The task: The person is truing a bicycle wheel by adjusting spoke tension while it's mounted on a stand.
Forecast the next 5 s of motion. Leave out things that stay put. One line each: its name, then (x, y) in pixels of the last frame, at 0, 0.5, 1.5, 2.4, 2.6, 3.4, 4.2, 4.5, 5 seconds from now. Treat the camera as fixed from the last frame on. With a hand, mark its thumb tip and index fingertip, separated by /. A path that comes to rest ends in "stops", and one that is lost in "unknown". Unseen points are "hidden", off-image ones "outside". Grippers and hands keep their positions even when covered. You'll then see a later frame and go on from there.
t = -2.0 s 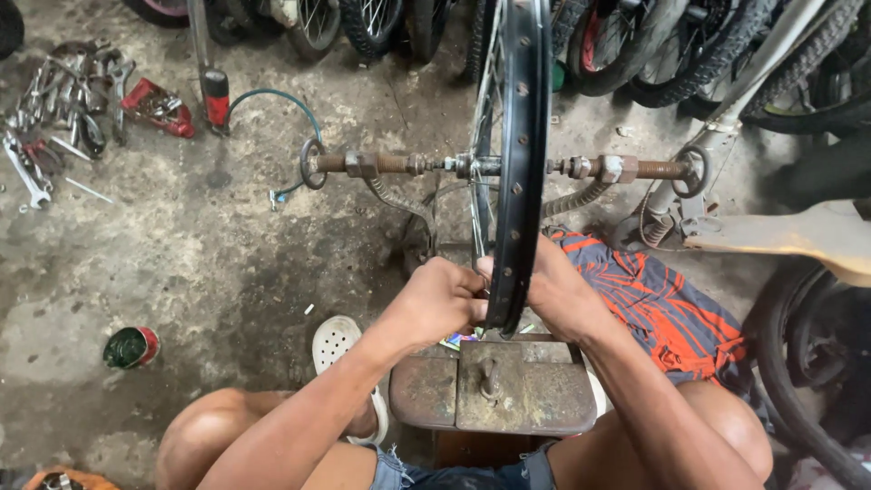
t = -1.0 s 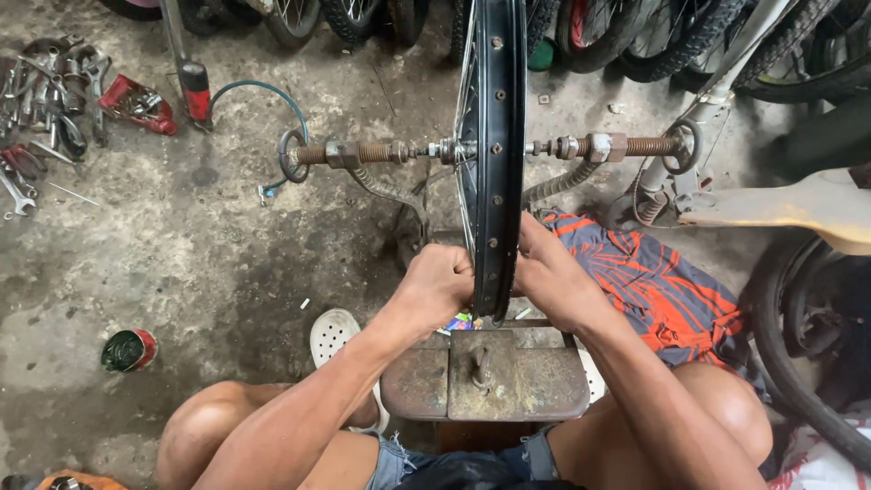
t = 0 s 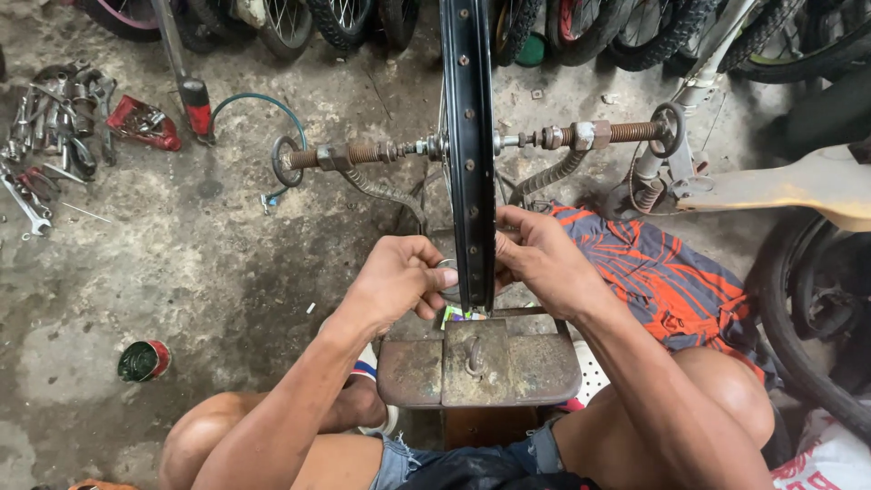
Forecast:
round metal spoke wrench: (448, 278) (452, 279) (460, 281) (455, 289) (452, 287) hidden (460, 292) stops
left hand: (453, 272)/(442, 274) (463, 282)/(458, 286) (460, 284)/(449, 272) (461, 273)/(458, 283) (456, 272)/(456, 282) (464, 285)/(460, 286) (458, 286)/(453, 296) (447, 285)/(450, 292) (470, 287)/(459, 294)
right hand: (481, 232)/(466, 232) (490, 233)/(475, 241) (484, 285)/(476, 295) (478, 291)/(468, 286) (478, 286)/(476, 294) (480, 290)/(484, 307) (481, 290)/(476, 301) (489, 287)/(478, 292) (488, 313)/(482, 315)

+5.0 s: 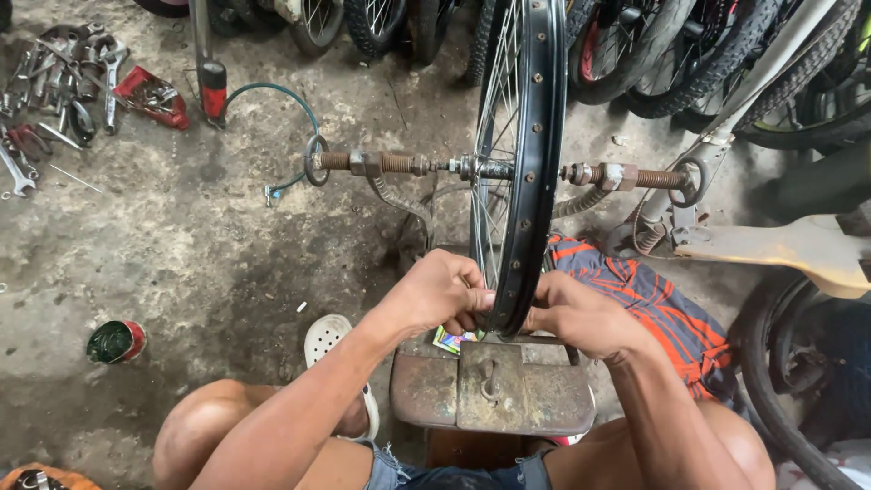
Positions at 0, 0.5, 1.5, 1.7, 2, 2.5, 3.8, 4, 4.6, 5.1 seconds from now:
left hand: (494, 298)/(481, 303) (476, 288)/(477, 283) (492, 300)/(487, 287) (492, 302)/(484, 288) (487, 291)/(476, 292) (468, 306)/(471, 311) (492, 304)/(494, 302) (493, 303)/(489, 303) (494, 298)/(486, 302) (495, 300)/(469, 306)
right hand: (509, 325)/(503, 327) (509, 303)/(502, 300) (515, 325)/(502, 311) (504, 314)/(497, 294) (519, 314)/(499, 297) (504, 303)/(487, 288) (531, 265)/(524, 267) (520, 267)/(509, 254) (515, 275)/(498, 254) (505, 308)/(503, 303)

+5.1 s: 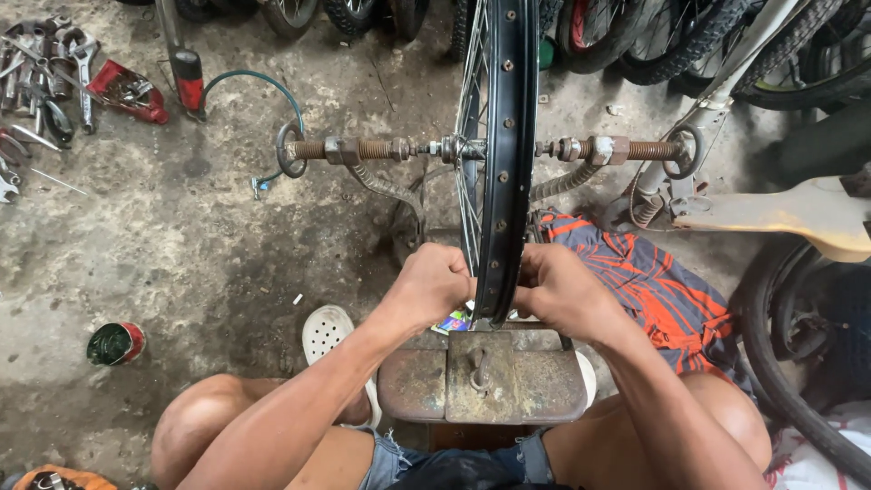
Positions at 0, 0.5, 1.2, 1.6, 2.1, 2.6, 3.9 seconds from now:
round metal spoke wrench: (470, 299) (468, 298) hidden hidden hidden hidden (455, 258)
left hand: (484, 288)/(457, 296) (470, 286)/(468, 293) (475, 294)/(470, 279) (472, 292)/(472, 279) (474, 290)/(476, 292) (476, 288)/(461, 292) (443, 260)/(451, 246)
right hand: (493, 296)/(491, 291) (494, 291)/(493, 294) (475, 293)/(486, 287) (503, 304)/(503, 310) (517, 255)/(517, 261) (500, 267)/(491, 231) (513, 256)/(512, 244)

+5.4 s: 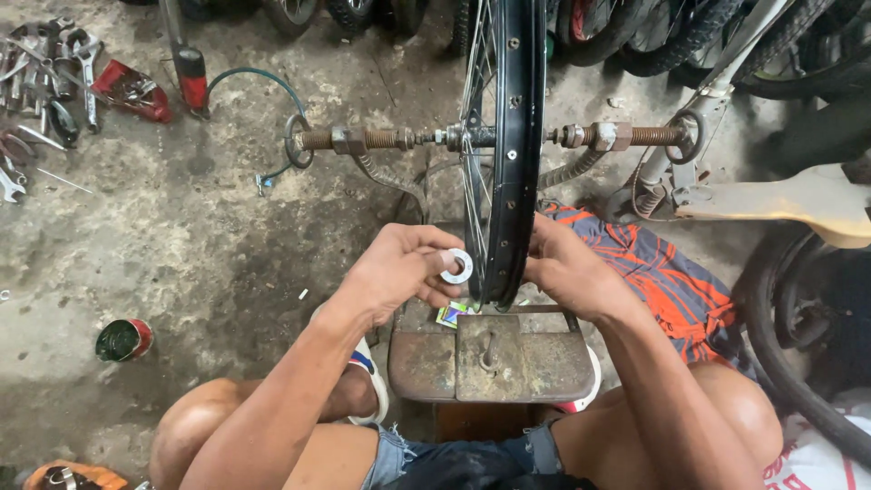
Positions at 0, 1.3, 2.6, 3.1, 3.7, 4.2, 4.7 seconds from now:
round metal spoke wrench: (456, 265) (463, 261) (481, 276) (480, 270) (477, 282) stops
left hand: (456, 262)/(464, 253) (463, 258)/(466, 246) (471, 281)/(476, 274) (483, 266)/(488, 278) (480, 266)/(471, 280) (484, 269)/(471, 274) (477, 270)/(470, 273)
right hand: (505, 269)/(491, 238) (509, 267)/(490, 258) (509, 287)/(494, 273) (501, 290)/(488, 281) (506, 285)/(491, 271) (499, 289)/(489, 286) (505, 291)/(495, 283)

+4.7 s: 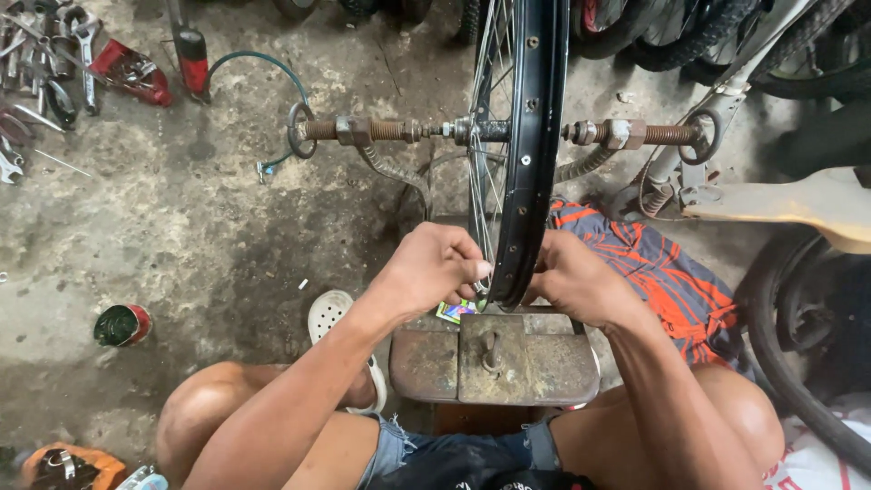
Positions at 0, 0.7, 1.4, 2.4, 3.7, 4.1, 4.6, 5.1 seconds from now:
black-rimmed spoked bicycle wheel: (517, 135) (514, 134) (516, 135) (506, 134) (496, 137) (500, 142) (496, 139) (491, 139)
left hand: (486, 267)/(478, 269) (475, 269)/(475, 264) (490, 271)/(477, 272) (485, 278)/(484, 279) (476, 274)/(478, 264) (473, 276)/(475, 263) (472, 277)/(482, 267) (476, 283)/(485, 278)
right hand: (513, 289)/(503, 280) (508, 296)/(491, 283) (515, 287)/(500, 267) (512, 299)/(507, 293) (515, 287)/(503, 269) (506, 288)/(503, 282) (505, 275)/(509, 263) (510, 274)/(522, 266)

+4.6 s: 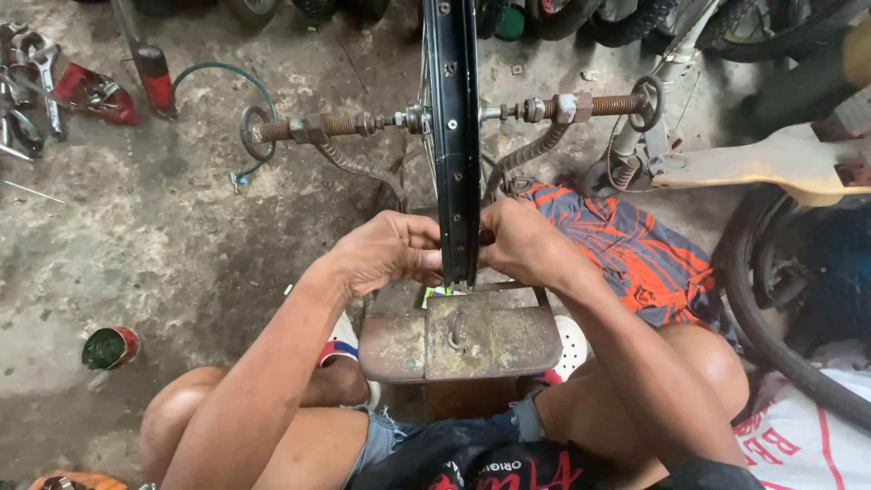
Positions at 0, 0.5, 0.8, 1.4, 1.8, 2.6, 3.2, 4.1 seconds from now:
right hand: (473, 256)/(477, 245) (478, 255)/(490, 246) (480, 241)/(496, 230) (468, 223)/(471, 195) (464, 222)/(464, 197) (465, 228)/(462, 202) (464, 227)/(462, 202) (468, 220)/(462, 209)

